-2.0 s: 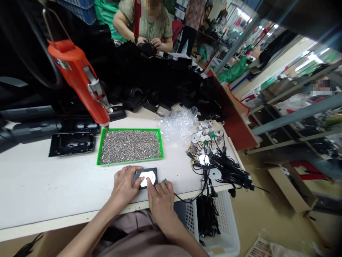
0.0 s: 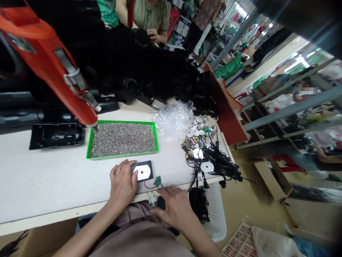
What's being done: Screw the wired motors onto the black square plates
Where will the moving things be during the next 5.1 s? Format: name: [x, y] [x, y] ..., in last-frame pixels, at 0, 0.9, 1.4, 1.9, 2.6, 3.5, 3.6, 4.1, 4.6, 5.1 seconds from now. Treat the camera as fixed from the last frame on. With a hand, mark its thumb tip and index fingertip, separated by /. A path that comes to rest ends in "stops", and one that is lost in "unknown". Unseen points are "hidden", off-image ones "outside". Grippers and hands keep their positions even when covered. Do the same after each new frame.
orange electric screwdriver: [51, 64] [51, 64] [51, 64] [51, 64] [51, 64] [91, 97] [123, 104] [173, 135] [160, 160] [169, 162]
black square plate: [142, 171] [141, 172] [141, 172] [137, 176] [133, 170] stops
white wired motor with green board and black cord: [142, 172] [141, 171] [141, 174] [139, 176] [135, 171] stops
left hand: [135, 171]/[135, 163] [134, 172]/[135, 163] [133, 172]/[135, 162] [138, 182]/[133, 165] [134, 178]/[126, 160] [121, 137]/[123, 137] [122, 138]/[124, 138] [117, 163]/[122, 165] [117, 169]/[122, 183] [122, 172]/[131, 188]
right hand: [152, 205]/[157, 192] [146, 180]/[136, 177] [143, 176]/[135, 174] [140, 178]/[132, 175] [134, 173]/[128, 166] [75, 123]/[79, 109] [79, 123]/[86, 114] [152, 154]/[139, 134] [134, 186]/[122, 153] [150, 187]/[133, 155]

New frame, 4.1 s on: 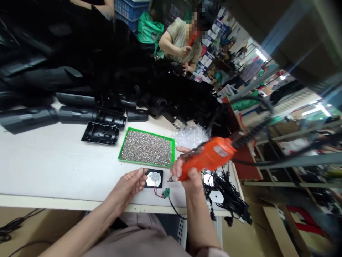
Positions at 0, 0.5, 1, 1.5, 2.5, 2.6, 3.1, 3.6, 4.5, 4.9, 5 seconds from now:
orange electric screwdriver: [206, 158] [198, 177] [206, 181] [231, 187] [198, 174] [197, 173] [197, 170] [196, 166] [212, 177] [193, 171] [193, 172]
left hand: [146, 169]/[146, 171] [144, 173]/[142, 187] [150, 178]/[150, 195] [152, 181]/[158, 168] [155, 178]/[157, 171] [155, 177]/[156, 171] [154, 177]/[156, 172] [152, 180]/[157, 171] [145, 164]/[142, 174] [144, 172]/[141, 184] [145, 173]/[142, 184]
right hand: [193, 172]/[178, 151] [182, 194]/[167, 164] [196, 199]/[178, 168] [222, 196]/[207, 170] [188, 177]/[182, 158] [187, 176]/[181, 158] unknown

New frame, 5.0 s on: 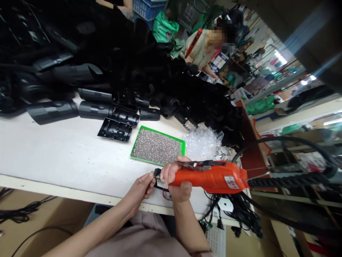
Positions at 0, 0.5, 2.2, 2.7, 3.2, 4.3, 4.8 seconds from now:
orange electric screwdriver: [207, 177] [209, 180] [194, 175] hidden hidden [192, 175] hidden
left hand: [157, 172]/[153, 183] [158, 173]/[154, 188] [154, 143]/[152, 146] [154, 191]/[159, 194] [154, 193]/[162, 192] [155, 149]/[152, 151] [157, 151]/[154, 153]
right hand: [189, 186]/[181, 160] [191, 189]/[183, 164] [174, 179]/[167, 164] unknown

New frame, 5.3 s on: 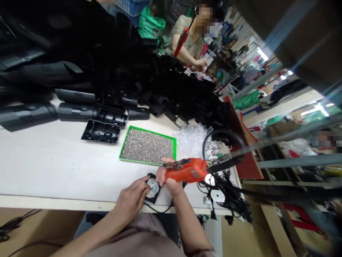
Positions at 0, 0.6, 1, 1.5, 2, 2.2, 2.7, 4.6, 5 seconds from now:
orange electric screwdriver: hidden [236, 202] [221, 192] [207, 185] [208, 187] [214, 189] [206, 186] hidden [212, 153]
black square plate: [152, 188] [160, 190] [163, 188] [157, 184] [156, 183] [156, 185] [156, 185] [153, 186] [152, 185]
white wired motor with green board and black cord: [152, 188] [159, 190] [163, 188] [159, 185] [159, 184] [159, 187] stops
left hand: [145, 186]/[148, 188] [164, 176]/[162, 179] [156, 183]/[156, 184] [157, 188]/[153, 189] [156, 189]/[155, 190] [149, 188]/[164, 179] [151, 187]/[160, 175] [155, 188]/[156, 176] [151, 191]/[153, 169]

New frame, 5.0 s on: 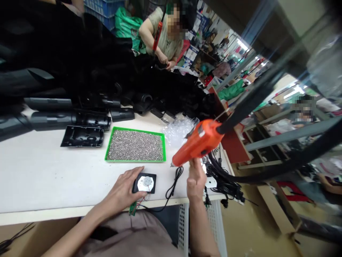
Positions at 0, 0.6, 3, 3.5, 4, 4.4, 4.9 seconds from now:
orange electric screwdriver: [197, 143] [109, 90] stops
white wired motor with green board and black cord: [145, 183] [156, 175] hidden hidden hidden hidden hidden
right hand: [182, 173]/[181, 161] [157, 175]/[156, 172] [140, 177]/[136, 174] [196, 120]/[197, 119] [191, 121]/[193, 119] [197, 122]/[199, 119] [190, 121]/[189, 119]

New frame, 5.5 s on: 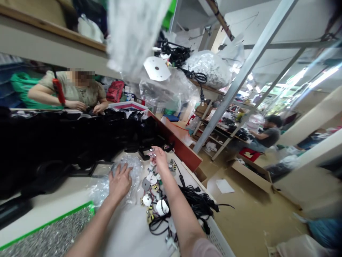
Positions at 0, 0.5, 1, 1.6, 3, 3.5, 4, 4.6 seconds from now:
clear round plastic piece: [153, 153] [115, 253] outside outside hidden hidden hidden hidden
white wired motor with green board and black cord: hidden hidden hidden hidden hidden [178, 159] [177, 150] [102, 241]
left hand: [128, 177]/[132, 168] [110, 254]/[120, 238] outside outside unknown
right hand: [155, 149]/[149, 148] [118, 237]/[117, 236] outside outside [180, 183]/[178, 186] [180, 155]/[179, 158] [205, 132]/[198, 132] [163, 207]/[154, 206]

